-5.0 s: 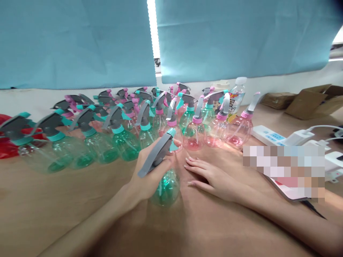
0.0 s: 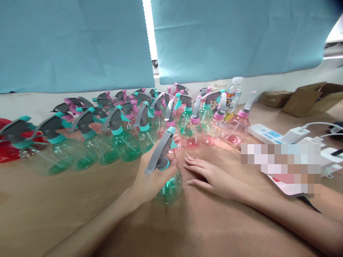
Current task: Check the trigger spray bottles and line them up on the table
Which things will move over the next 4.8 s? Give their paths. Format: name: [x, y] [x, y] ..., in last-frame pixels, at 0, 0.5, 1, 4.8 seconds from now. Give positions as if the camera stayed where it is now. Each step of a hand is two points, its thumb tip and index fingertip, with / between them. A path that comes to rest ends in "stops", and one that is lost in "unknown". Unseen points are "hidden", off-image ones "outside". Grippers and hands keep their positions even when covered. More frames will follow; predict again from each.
left hand: [175, 159]/[175, 159] [175, 160]/[179, 153] unknown

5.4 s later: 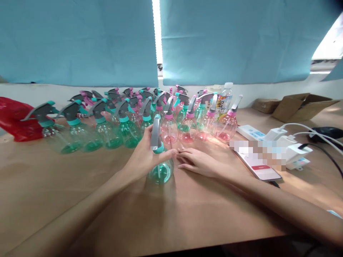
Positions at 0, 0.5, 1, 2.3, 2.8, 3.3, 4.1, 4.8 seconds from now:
green spray bottle with grey and teal trigger: [160, 163] [133, 176] [10, 202] hidden [35, 147] [33, 144] [29, 137] [29, 137]
green spray bottle with grey and teal trigger: [57, 133] [57, 133] [57, 133] [57, 144] [53, 147] [46, 153] [95, 194] [154, 163]
left hand: [175, 149]/[161, 124] [137, 166]/[127, 148] [2, 195]/[12, 183] unknown
right hand: [179, 170]/[174, 159] [130, 203]/[131, 163] [27, 204]/[56, 172] [41, 136]/[57, 131] [39, 139]/[51, 134] [33, 146]/[43, 138] [99, 186]/[102, 183] [178, 158]/[175, 158]

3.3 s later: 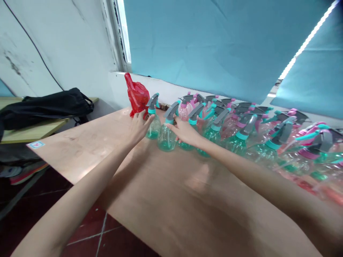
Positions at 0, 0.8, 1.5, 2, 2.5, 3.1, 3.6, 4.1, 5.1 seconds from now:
green spray bottle with grey and teal trigger: [168, 133] [269, 220] outside outside outside [334, 205] [340, 206] [342, 206] [335, 204]
right hand: [165, 125]/[167, 119] [272, 211]/[265, 205] [329, 213]/[312, 205] [290, 197]/[277, 183] [300, 192]/[292, 188] [301, 155]/[309, 140] [300, 150]/[298, 150] [320, 168]/[317, 158] [306, 224]/[286, 189]

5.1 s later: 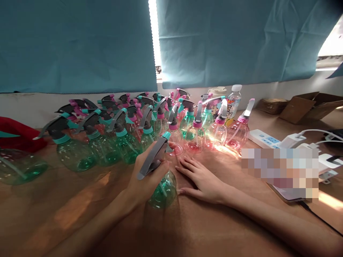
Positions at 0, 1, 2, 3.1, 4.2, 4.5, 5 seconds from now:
left hand: [169, 160]/[175, 146] [168, 164]/[170, 161] [166, 159]/[168, 141] [164, 160]/[166, 155] [163, 163]/[164, 160] [164, 162]/[165, 157] [166, 160]/[169, 147]
right hand: [179, 195]/[176, 168] [182, 185]/[175, 171] [184, 181]/[177, 169] stops

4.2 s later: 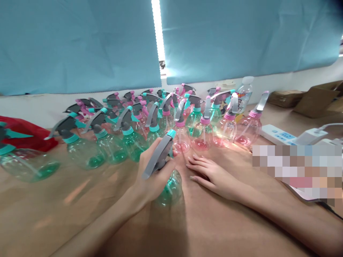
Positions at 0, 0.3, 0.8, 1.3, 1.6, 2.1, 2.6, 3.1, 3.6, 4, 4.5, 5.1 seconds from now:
left hand: [172, 161]/[173, 158] [172, 160]/[174, 155] [174, 158]/[177, 144] [174, 158]/[177, 145] [174, 158]/[176, 147] [173, 159]/[176, 148] [175, 160]/[179, 142] [169, 161]/[175, 156] [173, 160]/[179, 145] [173, 159]/[179, 141] [173, 160]/[179, 139] [173, 161]/[179, 138]

